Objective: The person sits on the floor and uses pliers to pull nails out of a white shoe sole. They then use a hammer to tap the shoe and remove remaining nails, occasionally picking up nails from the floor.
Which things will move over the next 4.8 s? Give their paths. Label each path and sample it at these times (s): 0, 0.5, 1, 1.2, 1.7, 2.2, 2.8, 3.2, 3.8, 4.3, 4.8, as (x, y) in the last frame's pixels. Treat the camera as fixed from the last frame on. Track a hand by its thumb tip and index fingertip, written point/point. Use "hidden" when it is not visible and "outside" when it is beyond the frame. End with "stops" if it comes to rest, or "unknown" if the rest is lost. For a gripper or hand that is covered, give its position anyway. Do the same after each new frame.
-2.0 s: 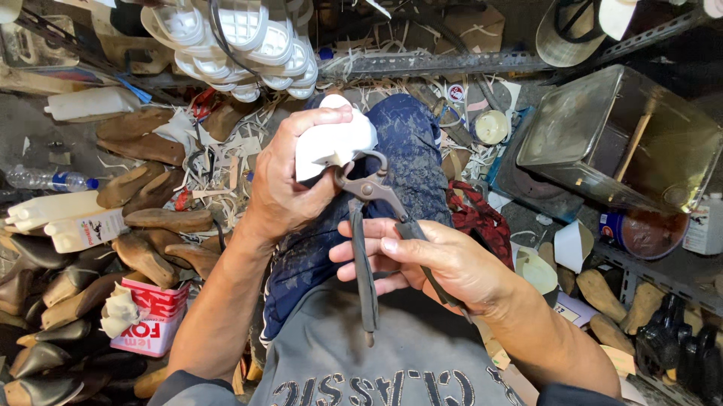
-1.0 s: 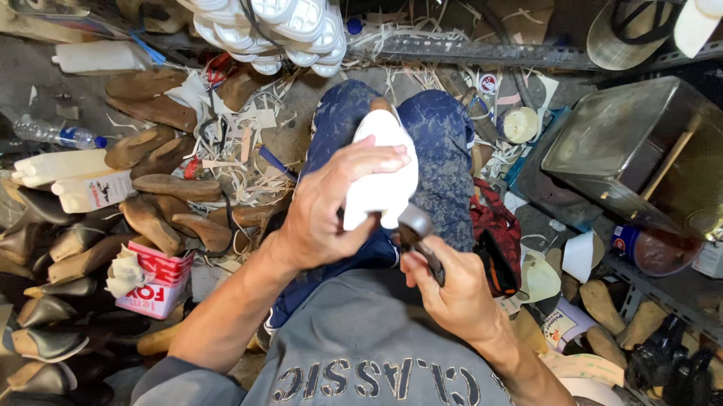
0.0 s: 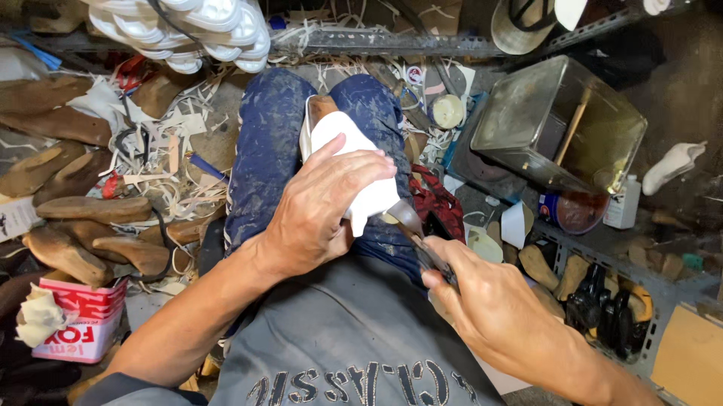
white shoe on wooden last: (348, 167) (328, 132) (328, 179) (321, 164) (321, 138) (302, 123) (317, 155) (300, 144) (282, 132) (282, 130) (302, 159)
metal pincer pliers with dark handles: (423, 244) (393, 199) (411, 254) (399, 240) (391, 218) (365, 192) (361, 224) (337, 218) (323, 186) (320, 179) (334, 228)
left hand: (357, 200)/(388, 170) (337, 168)/(354, 119) (367, 236)/(267, 161) (339, 229)/(325, 165) (325, 173)/(341, 157) (319, 154)/(276, 88) (313, 222)/(332, 155) (295, 177)/(292, 134) (245, 153)/(255, 114) (247, 146)/(252, 109) (288, 200)/(289, 160)
right hand: (428, 280)/(425, 244) (393, 218)/(389, 211) (400, 256)/(402, 247) (395, 244)/(395, 224) (393, 234)/(375, 242) (364, 212)/(355, 202) (366, 235)/(364, 236) (346, 233)/(334, 207) (324, 202)/(315, 189) (328, 193)/(329, 178) (340, 237)/(339, 233)

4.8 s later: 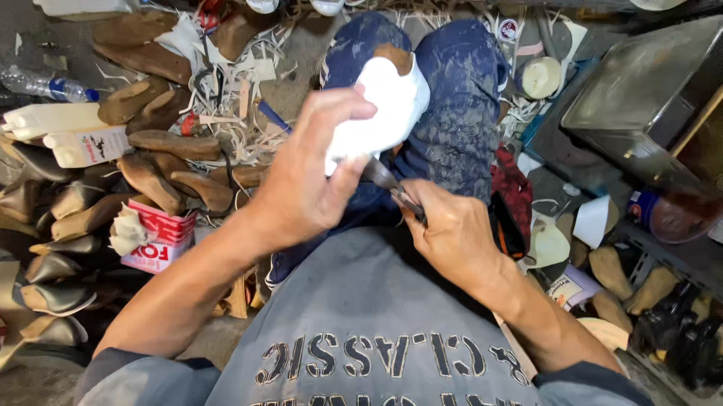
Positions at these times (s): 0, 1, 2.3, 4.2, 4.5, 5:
white shoe on wooden last: (380, 107) (340, 83) (398, 107) (383, 111) (393, 125) (394, 117)
metal pincer pliers with dark handles: (398, 192) (459, 234) stops
cobbler's hammer with wooden handle: outside outside (454, 36) (443, 110) (591, 100) hidden
left hand: (358, 152)/(364, 106) (308, 87)/(270, 28) (378, 98)/(343, 38) (387, 109)/(355, 60) (427, 140)/(396, 71) (409, 181)/(411, 174)
right hand: (402, 202)/(401, 197) (471, 213)/(474, 160) (439, 68)/(450, 65) (424, 115)/(439, 127) (553, 105)/(546, 117) unknown

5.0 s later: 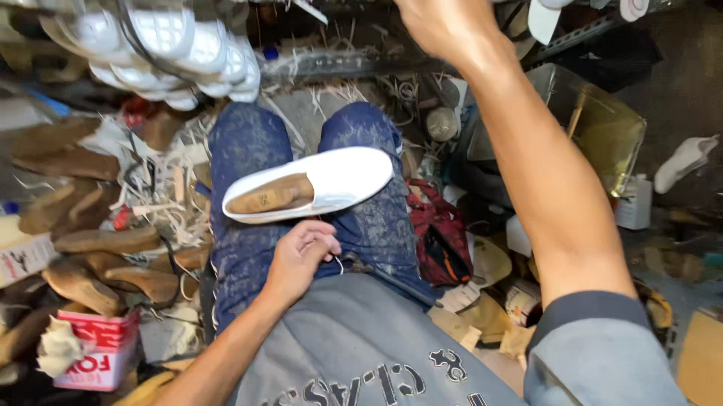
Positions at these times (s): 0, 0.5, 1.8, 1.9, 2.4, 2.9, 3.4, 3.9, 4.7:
white shoe on wooden last: (308, 185) (269, 163) (283, 163) (283, 164) (284, 165) (287, 165) (319, 170) (294, 160) (254, 150)
metal pincer pliers with dark handles: (395, 282) (395, 282) (395, 282) (395, 282) (395, 282) (395, 282) (391, 263) (387, 234) (312, 177)
left hand: (333, 238)/(334, 231) (231, 153)/(277, 120) (228, 143)/(293, 127) (228, 143)/(293, 127) (229, 144)/(294, 126) (235, 144)/(298, 127) (271, 184)/(335, 185) (302, 155)/(290, 104) (229, 160)/(257, 113)

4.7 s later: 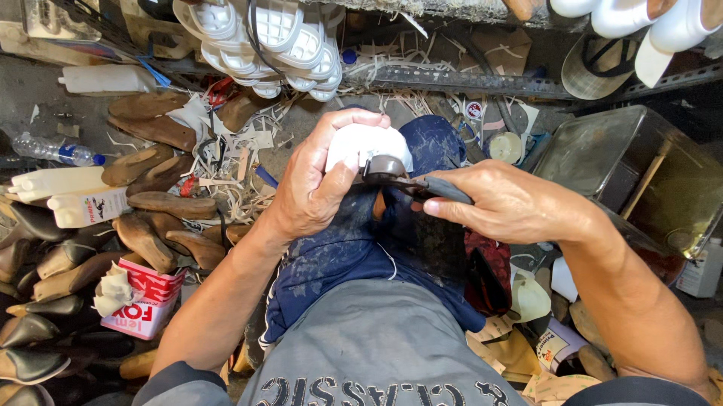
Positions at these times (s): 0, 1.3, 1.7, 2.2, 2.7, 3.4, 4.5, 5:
white shoe on wooden last: (368, 152) (366, 131) (364, 134) (386, 148) (400, 164) (382, 149) (364, 210) (367, 205)
metal pincer pliers with dark handles: (420, 186) (418, 161) (431, 161) (452, 182) (453, 226) (416, 187) (420, 267) (420, 267)
cobbler's hammer with wooden handle: (520, 8) (520, 8) (520, 8) (520, 8) hidden hidden hidden (504, 139)
left hand: (354, 158)/(376, 119) (351, 135)/(375, 99) (357, 144)/(382, 106) (380, 154)/(402, 121) (407, 187)/(423, 155) (380, 150)/(392, 119) (369, 198)/(354, 146) (375, 208)/(358, 152)
right hand: (427, 210)/(436, 211) (435, 184)/(425, 189) (447, 182)/(446, 190) (489, 207)/(461, 165) (477, 249)/(472, 221) (428, 196)/(426, 180) unknown

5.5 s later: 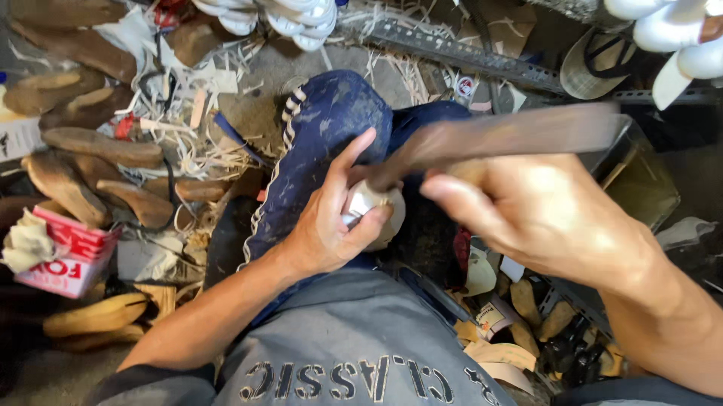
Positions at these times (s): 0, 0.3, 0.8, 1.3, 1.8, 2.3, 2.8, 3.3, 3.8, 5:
white shoe on wooden last: (374, 212) (375, 211) (369, 215) (371, 195) (362, 190) (362, 192) (359, 191) (361, 189) stops
cobbler's hammer with wooden handle: (486, 141) (448, 170) (488, 162) (463, 228) (392, 257) (418, 271) (424, 243) (417, 241) (437, 258) (430, 287)
left hand: (384, 212)/(366, 138) (384, 209)/(368, 133) (378, 209)/(359, 129) (348, 184)/(303, 121) (362, 184)/(318, 122) (353, 180)/(312, 118) (356, 183)/(314, 116) (361, 179)/(316, 115) (360, 173)/(311, 114) (362, 176)/(310, 110)
right hand: (439, 190)/(481, 209) (419, 197)/(444, 204) (453, 187)/(495, 217) (464, 236)/(446, 215) (396, 242)/(401, 222) (398, 234)/(401, 208) (402, 226)/(398, 217) (403, 223)/(402, 213) (415, 227)/(411, 211) (383, 204)/(381, 179)

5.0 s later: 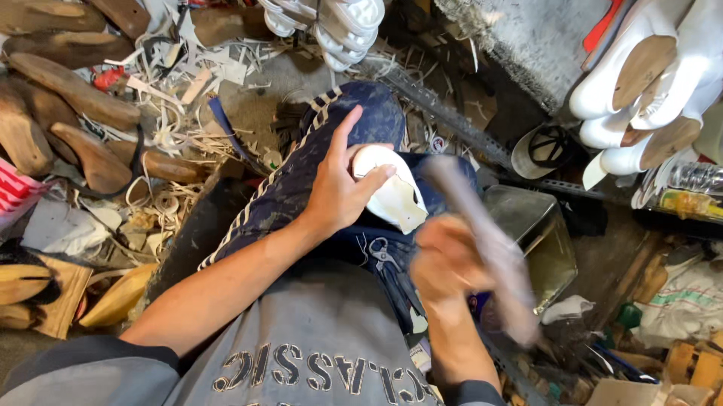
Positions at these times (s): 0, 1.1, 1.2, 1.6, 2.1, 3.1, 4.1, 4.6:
white shoe on wooden last: (390, 187) (417, 232) (416, 232) (413, 225) (417, 221) (438, 238) (409, 194) (401, 194)
cobbler's hammer with wooden handle: (483, 242) (494, 240) (493, 251) (532, 300) (542, 274) (491, 257) (510, 228) (577, 183)
left hand: (391, 174)/(361, 110) (420, 264)/(451, 183) (418, 263)/(448, 184) (418, 246)/(441, 174) (421, 244)/(438, 172) (453, 280)/(511, 242) (417, 216)/(418, 184) (399, 267)/(395, 259)
right hand: (414, 196)/(415, 177) (476, 242)/(473, 231) (476, 252)/(465, 248) (498, 296)/(502, 270) (498, 273)/(500, 243) (479, 259)/(466, 261) (499, 232)/(487, 244) (557, 169)/(562, 147)

